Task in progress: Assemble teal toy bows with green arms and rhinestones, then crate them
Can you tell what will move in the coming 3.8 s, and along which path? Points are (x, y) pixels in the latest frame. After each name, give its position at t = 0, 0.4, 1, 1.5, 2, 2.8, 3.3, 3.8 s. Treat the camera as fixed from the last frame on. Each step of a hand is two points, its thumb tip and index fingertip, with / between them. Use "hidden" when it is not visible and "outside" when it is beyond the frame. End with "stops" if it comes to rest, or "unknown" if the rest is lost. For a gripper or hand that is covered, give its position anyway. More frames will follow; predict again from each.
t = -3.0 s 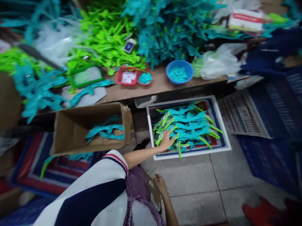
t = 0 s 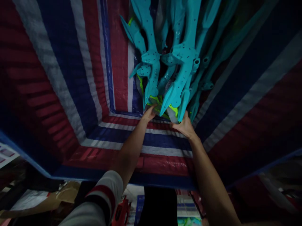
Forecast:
small bunch of teal and green bows: (151, 60) (144, 50) (65, 109) hidden hidden hidden hidden hidden
bunch of teal and green bows: (184, 60) (231, 41) hidden hidden hidden hidden hidden outside
left hand: (157, 104)/(157, 104) (142, 103)/(140, 99) (73, 188)/(84, 173) unknown
right hand: (170, 122)/(177, 111) (182, 145)/(179, 129) unknown

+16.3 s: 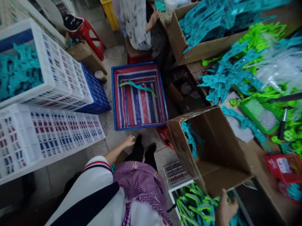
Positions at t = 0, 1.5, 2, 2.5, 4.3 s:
blue crate with striped lining: (139, 99) (137, 90) (138, 90) (142, 94) (135, 94)
single teal bow with green arms: (139, 87) hidden (136, 91) (138, 104) (138, 104)
open cardboard box with a few teal parts: hidden (187, 145) (187, 145) (187, 145) (163, 118)

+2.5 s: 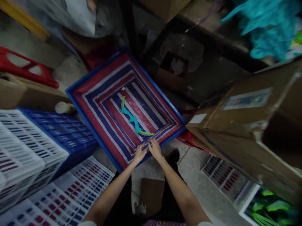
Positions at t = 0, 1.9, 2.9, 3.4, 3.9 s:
blue crate with striped lining: (128, 110) (118, 119) (121, 140) stops
open cardboard box with a few teal parts: (250, 126) (189, 134) (142, 75) (135, 48) (136, 54)
left hand: (147, 149)/(144, 145) (138, 167)/(131, 158) (154, 190)/(151, 180) (163, 212)/(164, 205) (162, 205)/(161, 197)
right hand: (150, 143)/(147, 142) outside/(278, 173) (182, 115)/(184, 100) (157, 80)/(170, 68) (184, 106)/(180, 106)

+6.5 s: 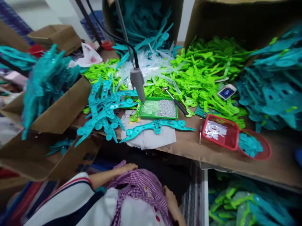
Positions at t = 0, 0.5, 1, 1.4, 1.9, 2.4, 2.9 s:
teal bow body half: (157, 126) (157, 126) (159, 130) (162, 136) (158, 137) (163, 136) (163, 136)
left hand: (137, 171)/(136, 171) (135, 163)/(136, 163) (125, 138)/(127, 141) (126, 141)/(126, 144) (131, 142)/(131, 137) (139, 139)/(139, 132) (139, 139)/(140, 130)
right hand: (161, 191)/(160, 190) (160, 118)/(164, 116) (170, 131)/(175, 128) (173, 140)/(178, 136) (156, 126)/(160, 119) (195, 118)/(197, 116) (169, 128)/(172, 134)

